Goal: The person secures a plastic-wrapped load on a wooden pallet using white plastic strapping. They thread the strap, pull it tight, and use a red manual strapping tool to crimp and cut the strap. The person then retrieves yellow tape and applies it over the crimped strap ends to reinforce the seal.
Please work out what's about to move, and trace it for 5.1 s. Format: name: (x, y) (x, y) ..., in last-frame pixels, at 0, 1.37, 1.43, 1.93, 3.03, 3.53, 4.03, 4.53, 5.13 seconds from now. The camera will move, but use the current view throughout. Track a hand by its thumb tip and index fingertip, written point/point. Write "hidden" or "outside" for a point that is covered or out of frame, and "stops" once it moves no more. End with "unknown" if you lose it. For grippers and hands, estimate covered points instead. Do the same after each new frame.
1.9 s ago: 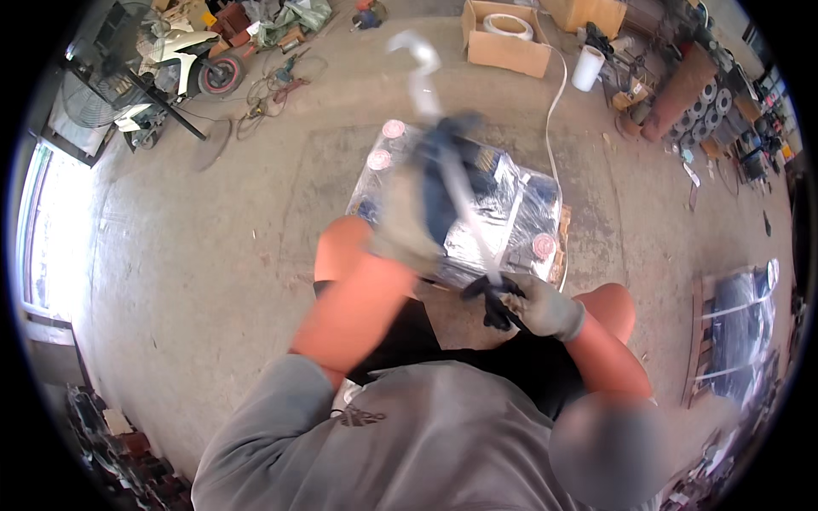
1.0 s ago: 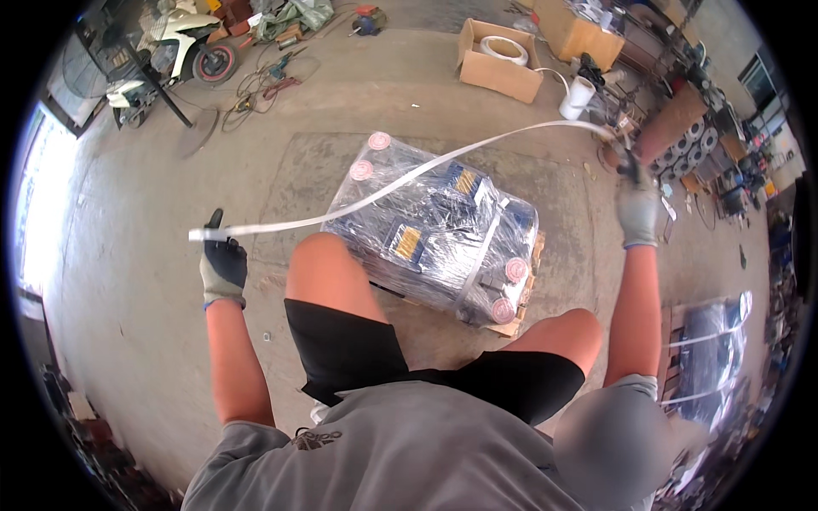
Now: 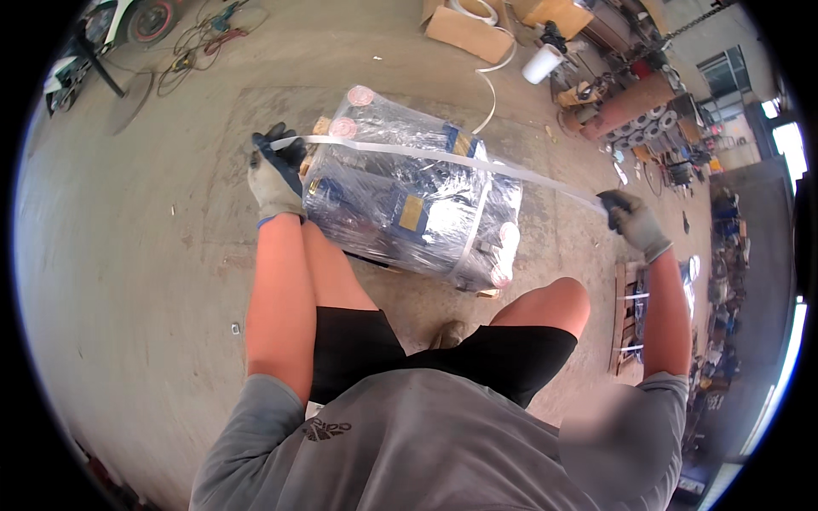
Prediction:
white plastic strapping: (447, 158) (495, 120) (488, 119) (466, 114) (288, 241) (319, 257) (360, 282) (362, 189) (369, 211)
small metal strap buckle: (235, 328) (235, 328) (235, 328) (235, 328) (235, 328) (235, 328) (235, 328) (235, 328) (268, 287)
left hand: (262, 135)/(281, 127) (425, 213)/(413, 175) (424, 214)/(413, 174) (425, 207)/(413, 167) (320, 274)/(291, 260) (317, 278)/(314, 277) (347, 309)/(340, 302) (365, 221)/(355, 204) (235, 330)/(214, 320)
right hand: (613, 209)/(601, 201) (510, 120)/(509, 120) (506, 115)/(505, 116) (424, 131)/(417, 133) (421, 127)/(415, 128) (431, 124)/(426, 126) (425, 63)/(416, 61) (371, 183)/(347, 175) (392, 181)/(362, 163)

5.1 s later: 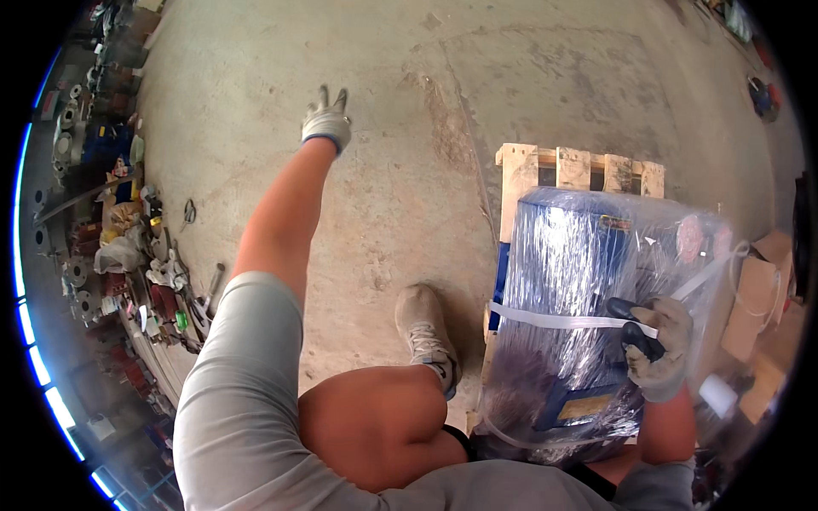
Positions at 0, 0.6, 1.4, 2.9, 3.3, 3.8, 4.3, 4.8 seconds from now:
white plastic strapping: (575, 322) (589, 305) (707, 306) (713, 309) (714, 306) (718, 324) (619, 317) (566, 325)
small metal strap buckle: (411, 167) (556, 267) (619, 299) (602, 295) (599, 309) (605, 336) (595, 313) (586, 309)
left hand: (341, 122)/(343, 91) (556, 279)/(563, 251) (583, 320)/(619, 297) (564, 326)/(600, 279) (569, 324)/(600, 287) (576, 376)/(627, 323) (579, 343)/(606, 300) (574, 336)/(581, 290)
right hand: (622, 343)/(655, 307) (607, 322)/(619, 296) (606, 324)/(626, 312) (616, 342)/(636, 312) (613, 341)/(625, 297) (619, 336)/(635, 325) (637, 331)/(650, 318) (606, 310)/(598, 292)

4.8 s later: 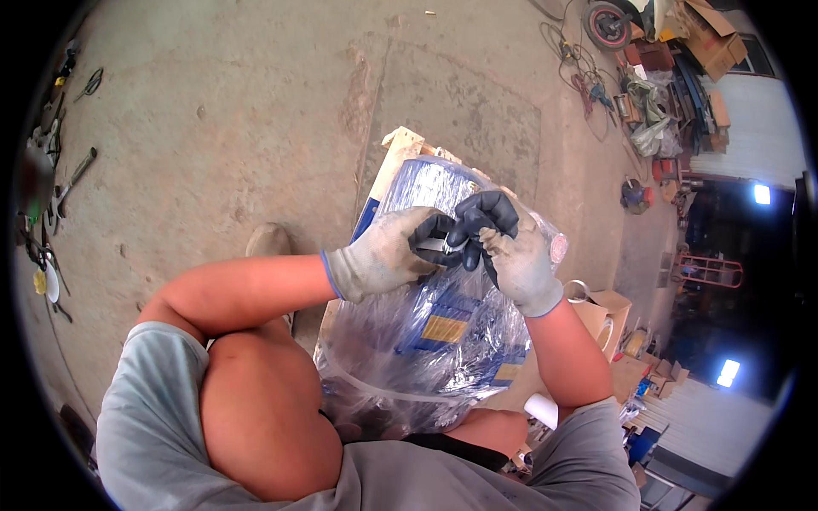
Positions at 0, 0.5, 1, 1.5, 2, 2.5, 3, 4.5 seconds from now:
white plastic strapping: (435, 245) (439, 247) (442, 249) (447, 251) (471, 251) (344, 244) (440, 247) (532, 319)
left hand: (434, 268)/(447, 226) (439, 269)/(448, 229) (443, 267)/(449, 233) (445, 272)/(449, 234) (447, 268)/(452, 234) (445, 275)/(449, 235) (446, 275)/(459, 232) (425, 255)/(454, 251)
right hand: (475, 223)/(469, 213) (470, 253)/(462, 229) (466, 254)/(471, 232) (467, 256)/(473, 232) (482, 264)/(474, 234) (458, 252)/(462, 216) (480, 251)/(465, 239) (475, 312)/(481, 305)

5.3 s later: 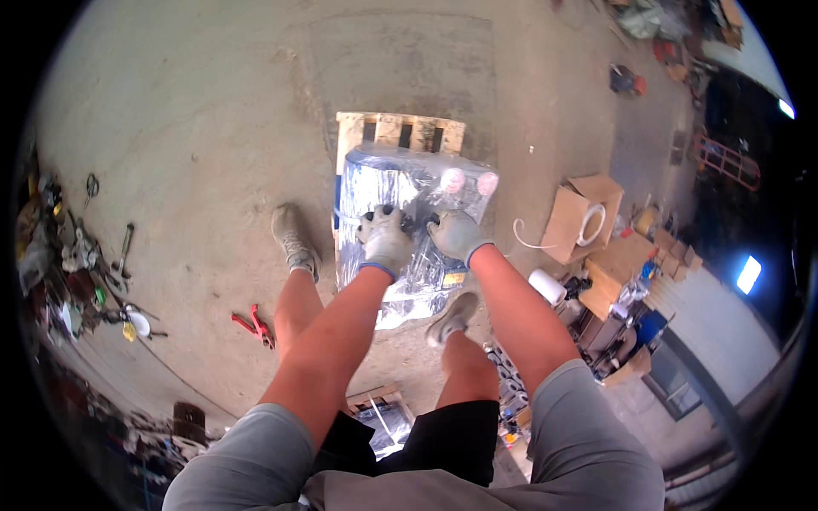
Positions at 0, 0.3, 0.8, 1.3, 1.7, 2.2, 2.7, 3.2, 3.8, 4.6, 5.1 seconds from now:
white plastic strapping: (521, 238) (521, 196) (515, 190) (456, 222) (461, 216) (444, 200) (448, 203) (441, 213) (423, 209) (426, 214) (438, 226)
small metal strap buckle: hidden hidden hidden (327, 183) hidden hidden hidden (389, 200) (374, 203) (390, 216) (398, 225)
left hand: (408, 233)/(402, 219) (410, 222)/(396, 212) (408, 221)/(391, 213) (327, 195)/(323, 183) (374, 197)/(366, 180) (378, 204)/(371, 196) (379, 195)/(377, 183) (380, 200)/(375, 191) (375, 211)/(367, 199) (386, 218)/(384, 201) (396, 228)/(385, 207)
right hand: (431, 225)/(438, 221) (415, 213)/(417, 207) (411, 214)/(407, 207) (409, 198)/(410, 196) (409, 190)/(405, 183) (390, 187)/(387, 191) (400, 194)/(401, 205) (403, 204)/(407, 214) (377, 199)/(383, 205) (389, 205)/(390, 203) (407, 222)/(402, 225)

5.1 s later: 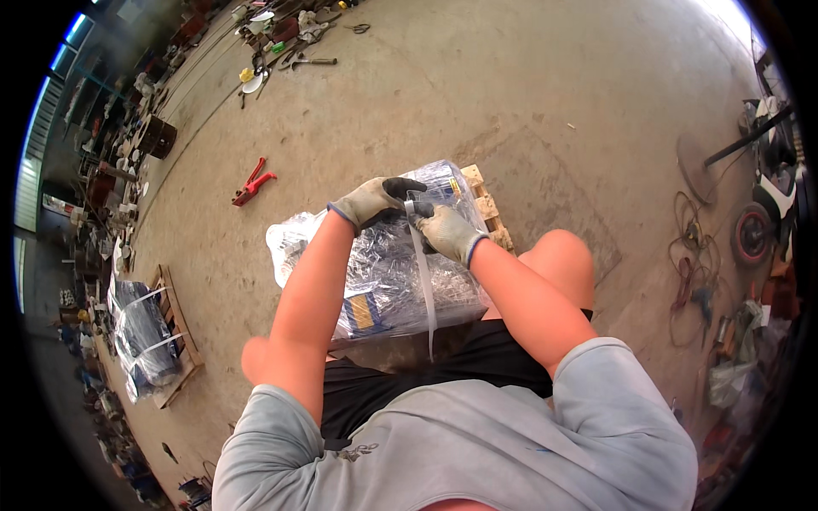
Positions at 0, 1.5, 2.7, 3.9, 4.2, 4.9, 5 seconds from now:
white plastic strapping: (422, 266) (429, 272) (433, 269) (427, 236) (424, 246) (426, 259) (425, 258)
small metal strap buckle: (410, 207) (420, 207) (427, 209) (409, 184) stops
left hand: (407, 207)/(423, 190) (412, 213)/(423, 201) (414, 209)/(427, 203) (415, 285)/(429, 267) (414, 273)/(426, 266) (412, 246)/(413, 224) (410, 244)/(412, 223)
right hand: (416, 218)/(410, 220) (421, 231)/(420, 230) (436, 218)/(442, 205) (434, 248)/(432, 254) (432, 249)/(429, 254) (415, 234)/(419, 229) (415, 233)/(421, 229)

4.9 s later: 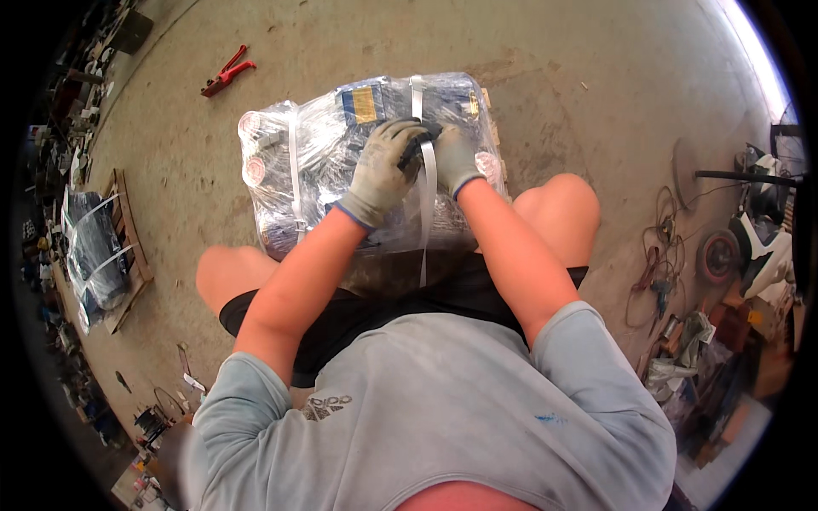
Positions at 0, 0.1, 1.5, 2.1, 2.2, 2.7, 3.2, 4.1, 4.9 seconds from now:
white plastic strapping: (427, 172) (426, 171) (435, 192) (452, 170) (457, 167) (442, 146) (436, 164) (474, 190) (419, 171)
left hand: (418, 154)/(427, 129) (417, 152)/(426, 127) (433, 157)/(439, 139) (433, 144)/(451, 124) (435, 144)/(453, 124) (435, 131)/(448, 108) (439, 138)/(444, 129) (476, 181)/(479, 169) (432, 309)/(465, 264)
right hand: (416, 143)/(421, 138) (416, 142)/(422, 139) (438, 249)/(441, 239) (438, 176)/(428, 178) (434, 161)/(427, 169) (417, 132)/(417, 127) (413, 121)/(407, 122) (420, 155)/(418, 156) (417, 75)/(424, 57)

